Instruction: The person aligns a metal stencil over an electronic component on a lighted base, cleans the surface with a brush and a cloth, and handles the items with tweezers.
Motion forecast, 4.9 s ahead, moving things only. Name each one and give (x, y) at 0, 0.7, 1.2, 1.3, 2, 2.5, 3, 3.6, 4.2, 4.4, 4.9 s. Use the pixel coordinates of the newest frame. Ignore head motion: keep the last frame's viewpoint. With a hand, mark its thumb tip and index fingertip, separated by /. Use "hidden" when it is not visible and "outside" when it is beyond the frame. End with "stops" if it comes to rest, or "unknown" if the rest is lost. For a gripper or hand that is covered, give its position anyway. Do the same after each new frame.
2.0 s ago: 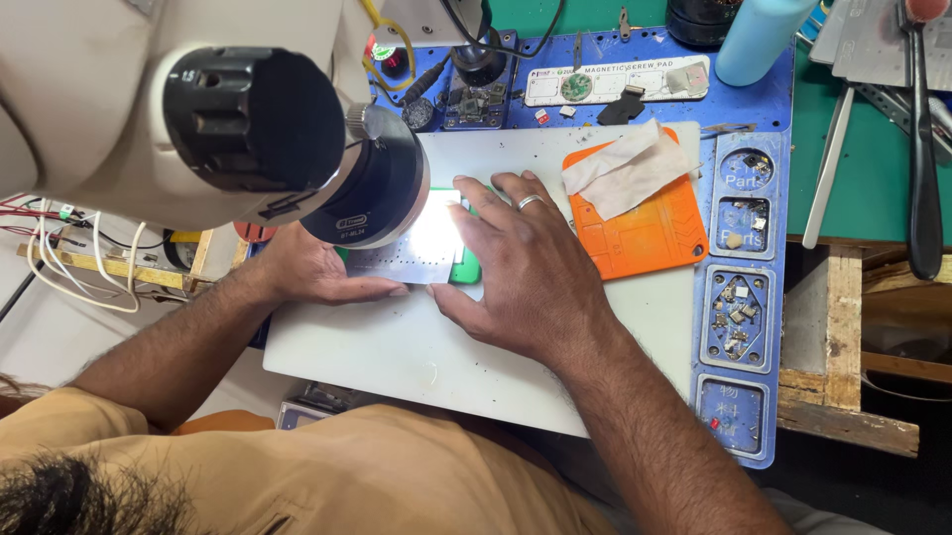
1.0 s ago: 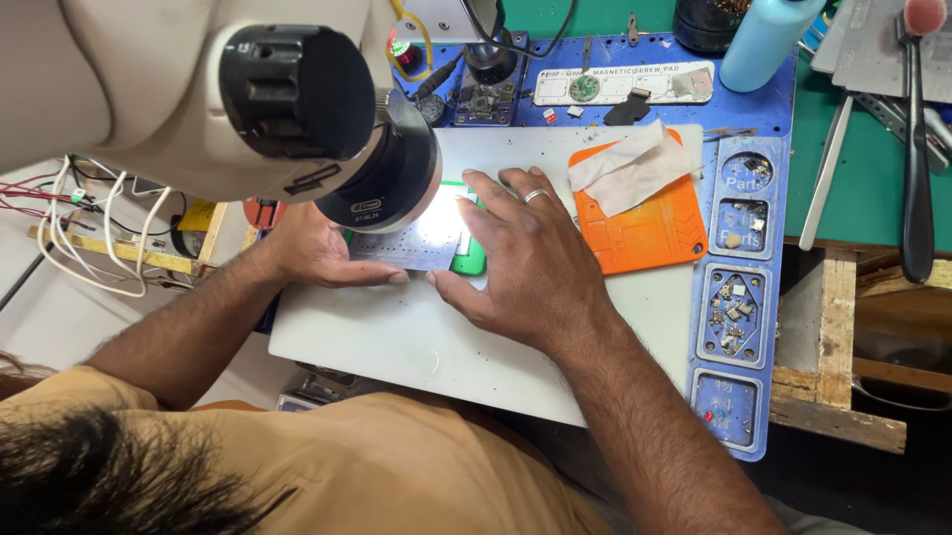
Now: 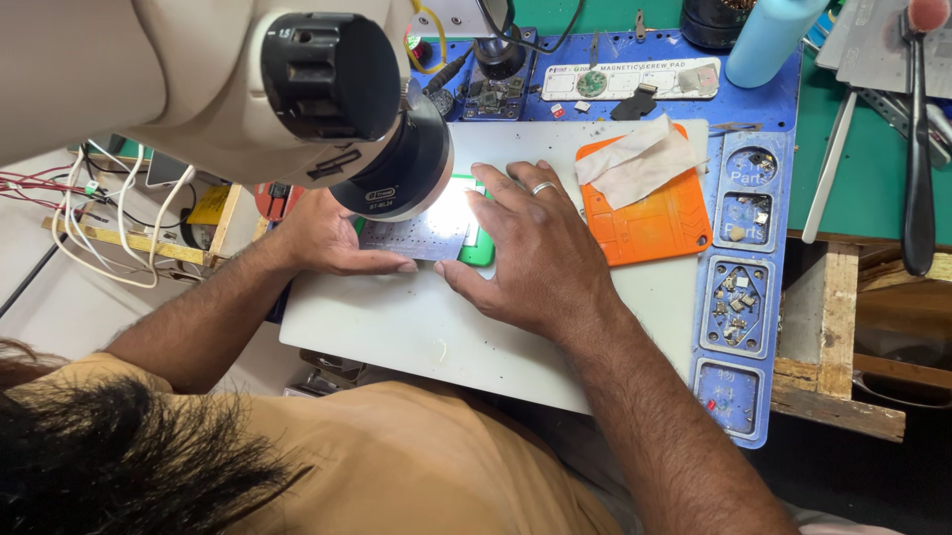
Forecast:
perforated metal stencil: (416, 224) (418, 224) (420, 224) (420, 225) (420, 226) (418, 226) (419, 226) (419, 228) (416, 230) (416, 242) (405, 299)
left hand: (405, 271)/(414, 199) (405, 271)/(414, 191) (408, 272)/(418, 196) (408, 273)/(418, 199) (409, 273)/(419, 200) (406, 274)/(416, 211) (410, 275)/(418, 201) (407, 277)/(415, 199) (408, 274)/(412, 195) (379, 288)/(389, 184) (398, 214)/(413, 186)

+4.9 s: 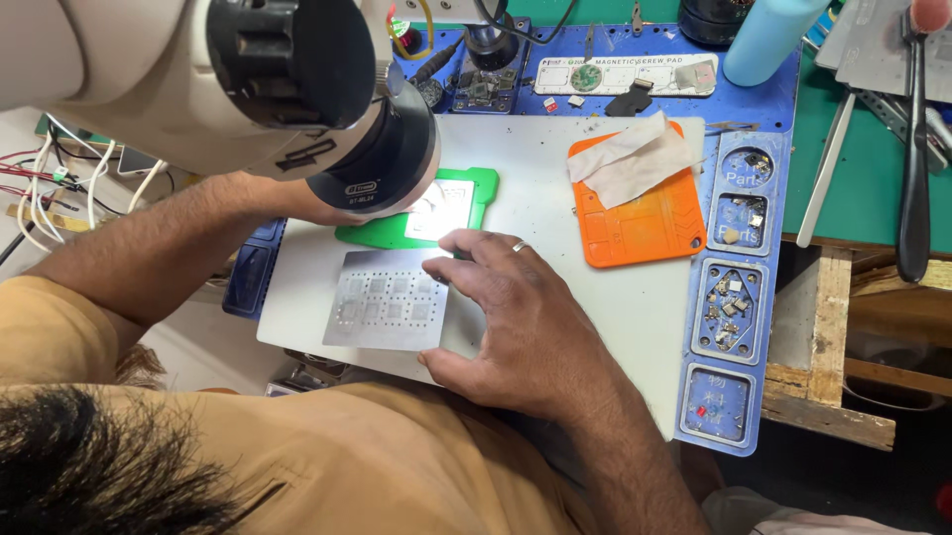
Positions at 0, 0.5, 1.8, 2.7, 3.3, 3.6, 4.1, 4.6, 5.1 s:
left hand: (384, 209)/(401, 180) (400, 216)/(417, 183) (373, 272)/(387, 202) (409, 222)/(418, 204) (407, 220)/(408, 185) (396, 249)/(390, 220) (403, 254)/(396, 226) (398, 256)/(395, 223) (391, 237)/(392, 207)
right hand: (434, 357)/(435, 270) (430, 358)/(430, 271) (435, 356)/(433, 274) (427, 358)/(425, 277) (404, 353)/(435, 267) (417, 262)/(453, 225) (423, 257)/(454, 216) (419, 263)/(459, 228) (406, 359)/(436, 303)

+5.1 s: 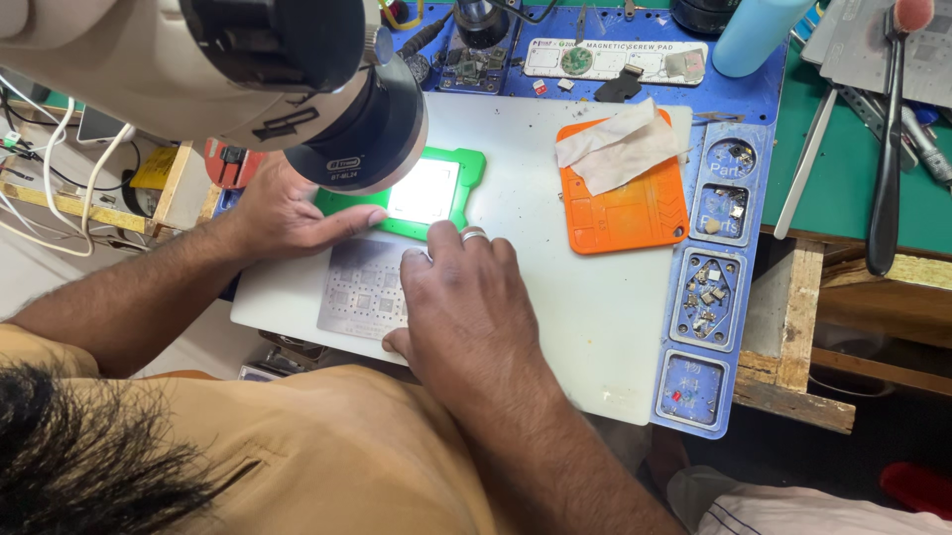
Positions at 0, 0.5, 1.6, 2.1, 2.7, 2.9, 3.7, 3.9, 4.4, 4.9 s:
perforated metal stencil: (373, 293) (370, 292) (339, 286) (381, 205) stops
left hand: (376, 222)/(377, 191) (369, 272)/(365, 234) (341, 278)/(344, 262) (359, 266)/(374, 169) (375, 249)/(391, 157) (373, 250)/(391, 159) (373, 254)/(383, 185) (373, 254)/(382, 185) (375, 255)/(390, 176) (373, 252)/(392, 156)
right hand: (391, 345)/(423, 289) (394, 342)/(422, 269) (392, 345)/(370, 230) (410, 247)/(441, 148) (413, 238)/(441, 157) (413, 242)/(440, 158) (414, 245)/(441, 163) stops

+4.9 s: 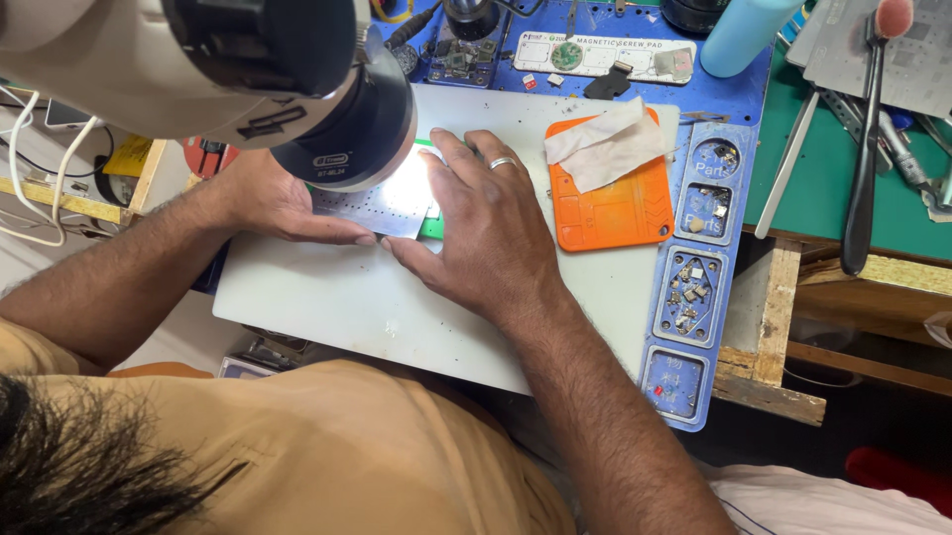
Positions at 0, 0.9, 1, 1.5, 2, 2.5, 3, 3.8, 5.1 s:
left hand: (359, 246)/(378, 150) (353, 247)/(365, 139) (355, 245)/(366, 140) (354, 251)/(369, 163) (361, 255)/(375, 174) (363, 257)/(376, 176) (366, 257)/(384, 177) (369, 258)/(385, 180) (368, 253)/(376, 176)
right hand: (398, 241)/(433, 161) (392, 241)/(430, 171) (393, 243)/(432, 175) (391, 250)/(431, 183) (400, 254)/(429, 187) (401, 252)/(432, 188) (404, 258)/(437, 194) (395, 257)/(433, 189) (409, 246)/(446, 183)

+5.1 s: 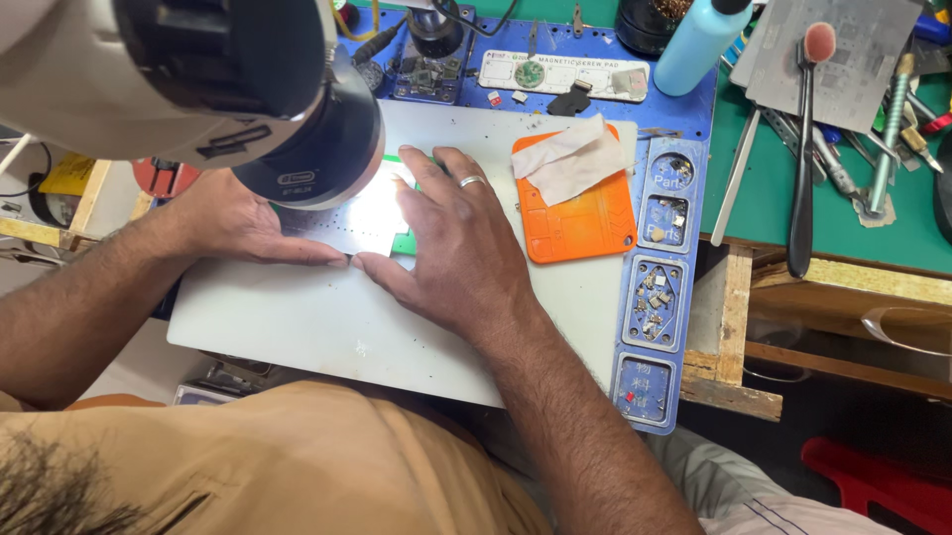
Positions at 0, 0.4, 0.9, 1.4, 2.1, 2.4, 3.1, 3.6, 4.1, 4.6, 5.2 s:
perforated metal stencil: (339, 215) (340, 215) (343, 215) (341, 217) (341, 216) (340, 214) (338, 211) (340, 214) (334, 207) (314, 225) (298, 301)
left hand: (327, 268)/(334, 188) (332, 267)/(346, 172) (331, 267)/(343, 183) (334, 266)/(355, 209) (335, 266)/(350, 210) (336, 264)/(354, 207) (325, 263)/(342, 200) (330, 268)/(354, 216) (321, 256)/(346, 213) (288, 231)/(299, 132) (320, 198)/(323, 136)
right hand: (369, 260)/(406, 195) (369, 259)/(405, 189) (371, 260)/(406, 192) (366, 261)/(406, 191) (369, 259)/(403, 192) (367, 259)/(403, 195) (364, 262)/(398, 188) (365, 259)/(405, 194) (357, 250)/(401, 188) (384, 244)/(358, 216) (359, 283)/(353, 274)

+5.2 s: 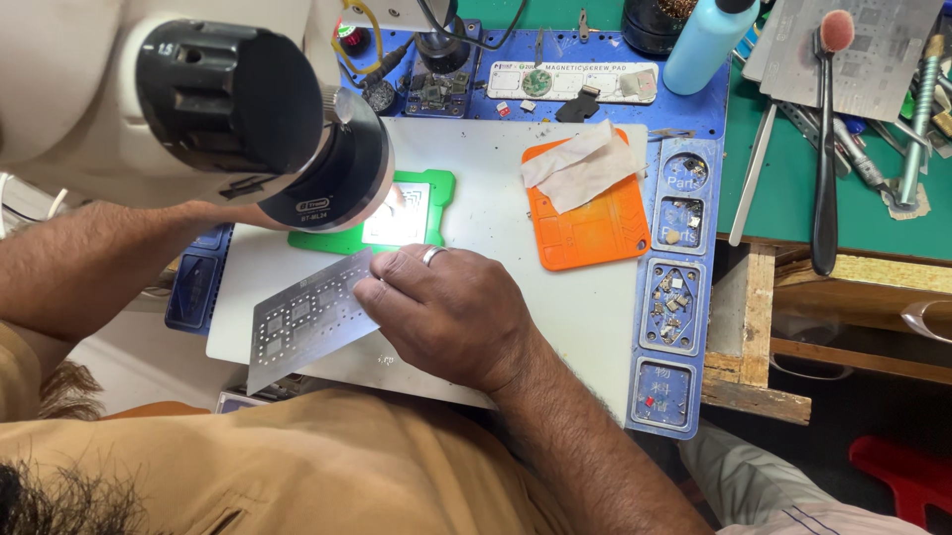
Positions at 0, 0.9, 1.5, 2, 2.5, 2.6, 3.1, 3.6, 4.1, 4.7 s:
perforated metal stencil: (315, 318) (318, 311) (321, 259) (342, 224) stops
left hand: (336, 213)/(337, 153) (372, 232)/(375, 186) (314, 263)/(327, 176) (329, 276)/(342, 202) stops
right hand: (373, 298)/(367, 290) (385, 293)/(371, 284) (386, 248)/(381, 244) (377, 271)/(399, 228) (379, 271)/(409, 242) (379, 274)/(410, 242) (378, 272)/(404, 232) stops

